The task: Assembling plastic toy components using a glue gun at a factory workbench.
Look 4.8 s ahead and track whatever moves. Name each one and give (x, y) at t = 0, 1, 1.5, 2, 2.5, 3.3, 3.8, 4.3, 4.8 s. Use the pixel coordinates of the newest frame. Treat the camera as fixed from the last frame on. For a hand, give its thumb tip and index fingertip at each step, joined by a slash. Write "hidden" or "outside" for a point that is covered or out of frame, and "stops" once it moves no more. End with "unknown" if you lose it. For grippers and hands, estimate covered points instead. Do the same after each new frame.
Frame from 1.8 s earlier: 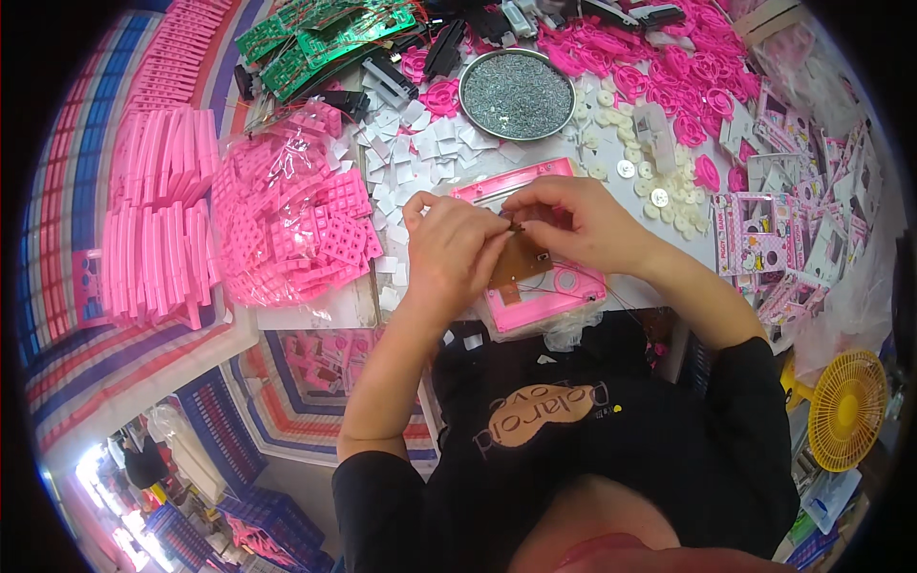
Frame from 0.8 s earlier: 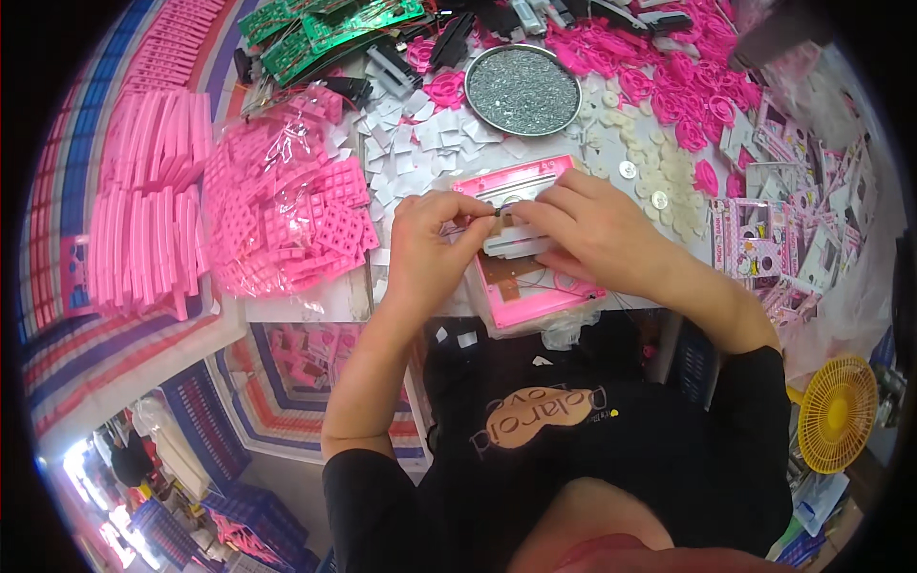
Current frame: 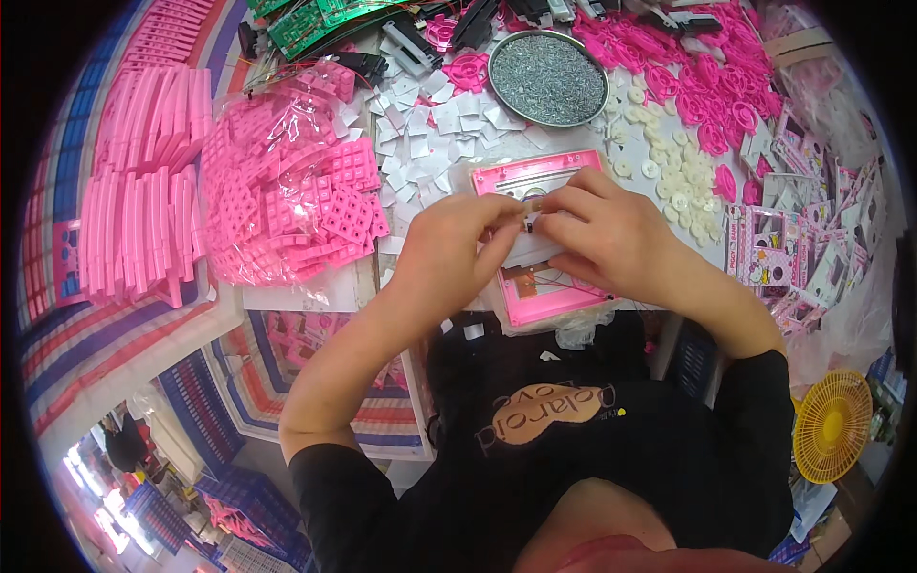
left hand: (516, 234)/(519, 213) (524, 89)/(511, 78) (496, 210)/(493, 198) (514, 220)/(507, 213) (513, 231)/(508, 220) (520, 218)/(510, 210) (518, 228)/(510, 221) (520, 221)/(508, 214) (520, 218)/(514, 207)

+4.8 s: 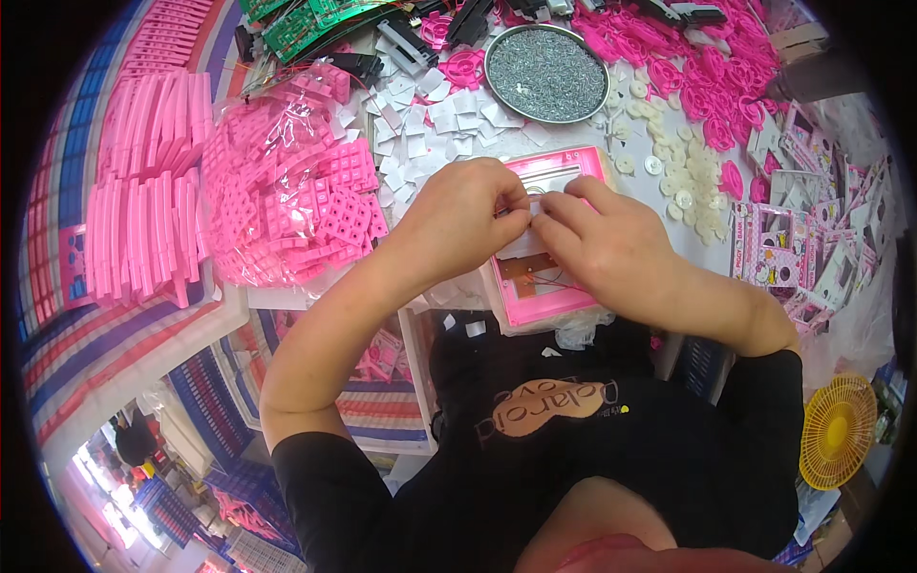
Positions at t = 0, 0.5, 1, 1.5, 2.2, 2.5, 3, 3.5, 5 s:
gray plastic latch housing: (527, 236) (552, 226) (552, 226) (552, 226) (552, 226) (552, 226) (533, 229) hidden (532, 187)
gray electric screwdriver: (824, 74) (717, 23) (563, 7) (796, 238) (792, 273) (782, 264) (722, 221) (681, 301) hidden
left hand: (518, 217)/(512, 206) (529, 95)/(521, 87) (537, 60)/(525, 59) (561, 271)/(553, 258) (557, 273)/(558, 258) (557, 276)/(544, 225) (533, 258)/(526, 213) (533, 249)/(525, 224) (528, 241)/(525, 196)

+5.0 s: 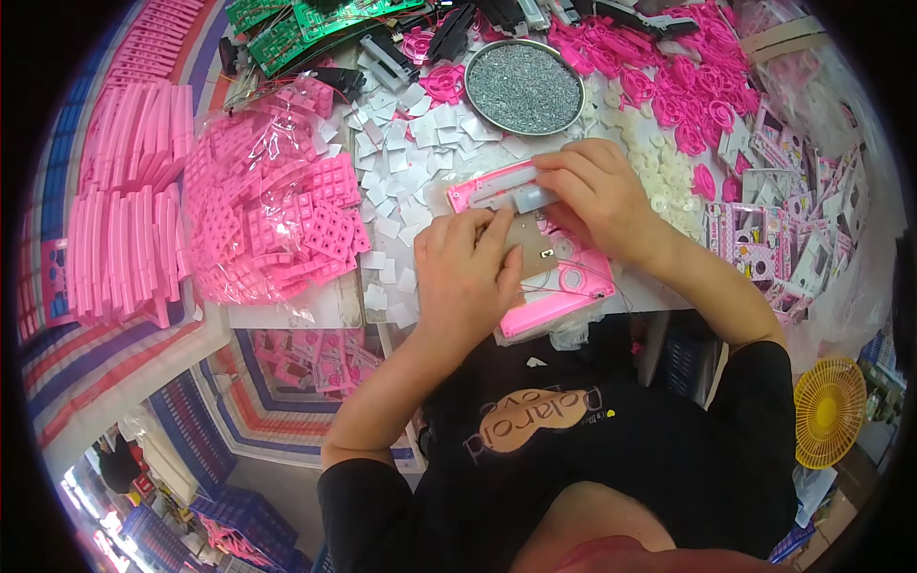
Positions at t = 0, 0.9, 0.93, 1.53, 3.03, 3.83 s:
pink toy panel with circuit board: (533, 249) (533, 249) (533, 249) (533, 249) (328, 414) hidden
gray electric screwdriver: hidden (670, 14) (669, 12) (804, 212) (625, 1) (625, 1)
small pink plastic ring: hidden hidden hidden hidden (635, 84) (554, 246)
left hand: (509, 252)/(506, 207) (529, 86)/(513, 85) (527, 85)/(510, 84) (545, 232)/(548, 221) (298, 429)/(272, 384) (480, 259)/(489, 194)
right hand: (552, 206)/(550, 183) (626, 11)/outside (607, 10)/outside (708, 226)/(703, 138) (641, 83)/(645, 82) (566, 241)/(559, 225)

